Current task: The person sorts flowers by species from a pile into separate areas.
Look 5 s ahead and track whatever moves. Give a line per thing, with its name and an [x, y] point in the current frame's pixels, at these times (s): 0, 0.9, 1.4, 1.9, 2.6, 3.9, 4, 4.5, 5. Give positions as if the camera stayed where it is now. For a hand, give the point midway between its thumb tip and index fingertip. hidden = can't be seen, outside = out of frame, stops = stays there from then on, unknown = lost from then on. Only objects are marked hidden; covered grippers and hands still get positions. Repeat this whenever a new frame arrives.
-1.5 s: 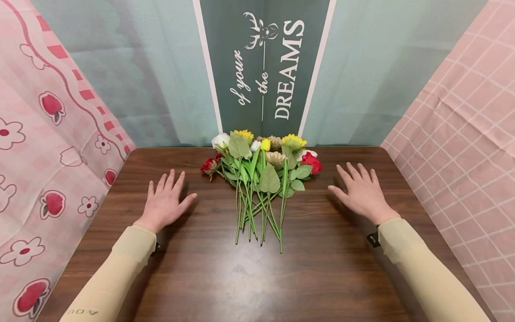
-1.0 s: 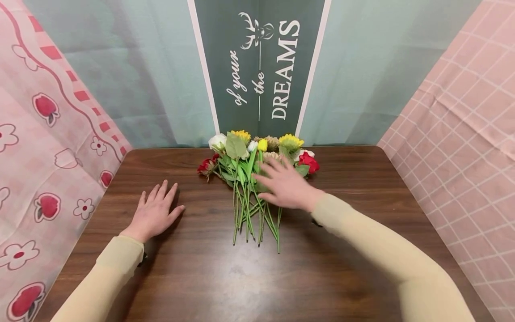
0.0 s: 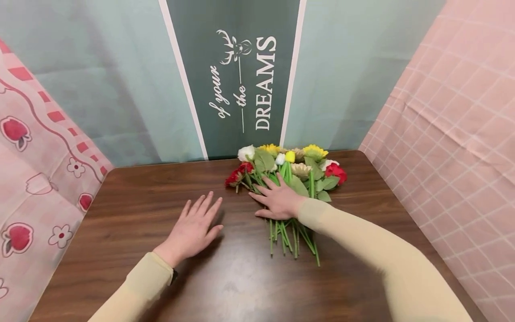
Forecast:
pile of mixed artificial flowers: [290, 183] [340, 177] stops
yellow sunflower: [268, 159] [321, 153] [324, 153] [324, 153] [324, 156] [287, 163] [279, 166] [266, 171] [212, 175]
yellow sunflower: [315, 155] [362, 153] stops
pale blue tulip: [282, 173] [332, 169] [329, 176] stops
left hand: [225, 214] [279, 223] [282, 224] [297, 232] [312, 246] [280, 217] [277, 218] [269, 217] [206, 216]
right hand: [257, 204] [313, 191] [314, 190] [358, 182] [331, 175] [289, 173] [281, 177] [268, 184] [253, 190]

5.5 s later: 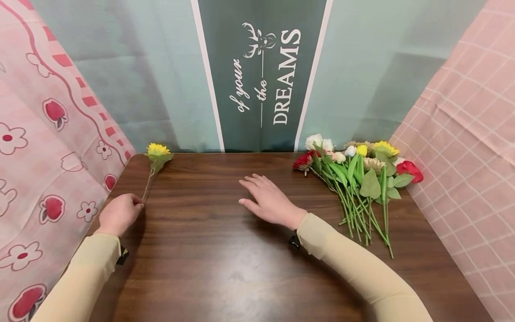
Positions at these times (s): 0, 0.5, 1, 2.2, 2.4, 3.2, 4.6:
yellow sunflower: [384, 151] [384, 151] [384, 151] [384, 151] [384, 151] [387, 154] [293, 148]
left hand: [144, 206] [141, 205] [202, 192] [331, 243] [335, 248] unknown
right hand: [244, 192] [254, 196] [279, 189] [398, 202] [395, 209] [394, 207] [301, 199]

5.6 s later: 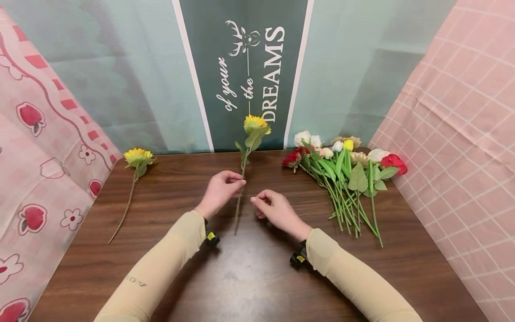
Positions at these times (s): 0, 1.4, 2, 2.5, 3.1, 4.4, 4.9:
yellow sunflower: [249, 154] [149, 170] stops
pink tulip: [371, 185] [371, 185] [371, 185] [371, 185] [371, 185] [378, 185] [376, 173]
left hand: [247, 181] [136, 198] [191, 182] [265, 208] [321, 231] unknown
right hand: [257, 203] [242, 207] [272, 190] [327, 174] [383, 183] [384, 197] [382, 183]

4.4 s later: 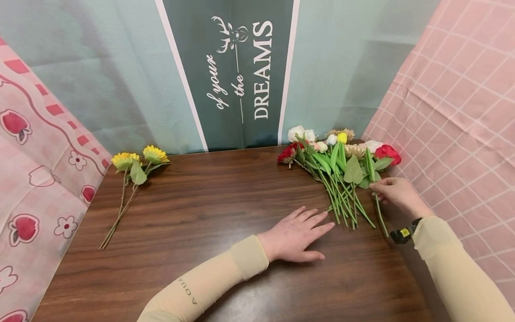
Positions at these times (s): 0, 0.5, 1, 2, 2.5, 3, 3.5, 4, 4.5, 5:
pink tulip: [372, 177] [370, 165] [310, 159] [258, 166] [233, 178] [205, 185] stops
right hand: [379, 188] [376, 175] [314, 170] [262, 177] [257, 183] [247, 190] [252, 191] [278, 177] [332, 169] [357, 179]

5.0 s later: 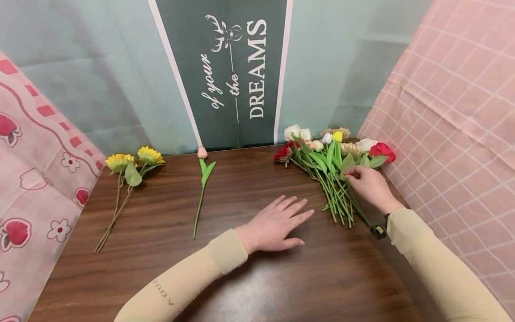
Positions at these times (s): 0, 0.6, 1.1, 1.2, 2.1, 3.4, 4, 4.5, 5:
pink tulip: [323, 165] [325, 167] [326, 167] [327, 165] [329, 153] [237, 170] [209, 176] [205, 183] [206, 184]
left hand: [315, 229] [335, 247] unknown
right hand: [353, 176] [338, 179] [340, 176] [340, 175] [333, 156] [241, 174] [241, 175] [242, 179] [255, 176]

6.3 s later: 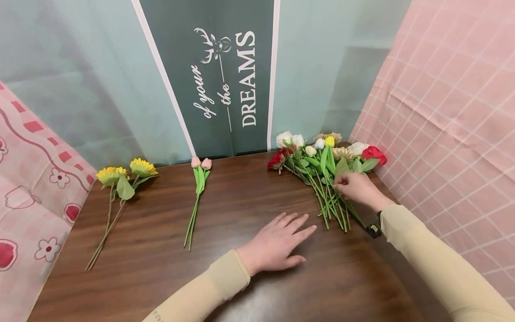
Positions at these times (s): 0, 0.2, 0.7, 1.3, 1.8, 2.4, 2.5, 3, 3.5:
pale blue tulip: [324, 165] [324, 165] [325, 166] [329, 167] [322, 161] [289, 166] [283, 168] [259, 179] [216, 184]
left hand: [317, 244] [319, 247] [328, 249] [321, 243] [302, 223] [287, 209] [284, 209] [264, 213] [213, 217]
right hand: [342, 187] [341, 187] [337, 182] [337, 178] [327, 167] [292, 171] [286, 173] [269, 181] [300, 176]

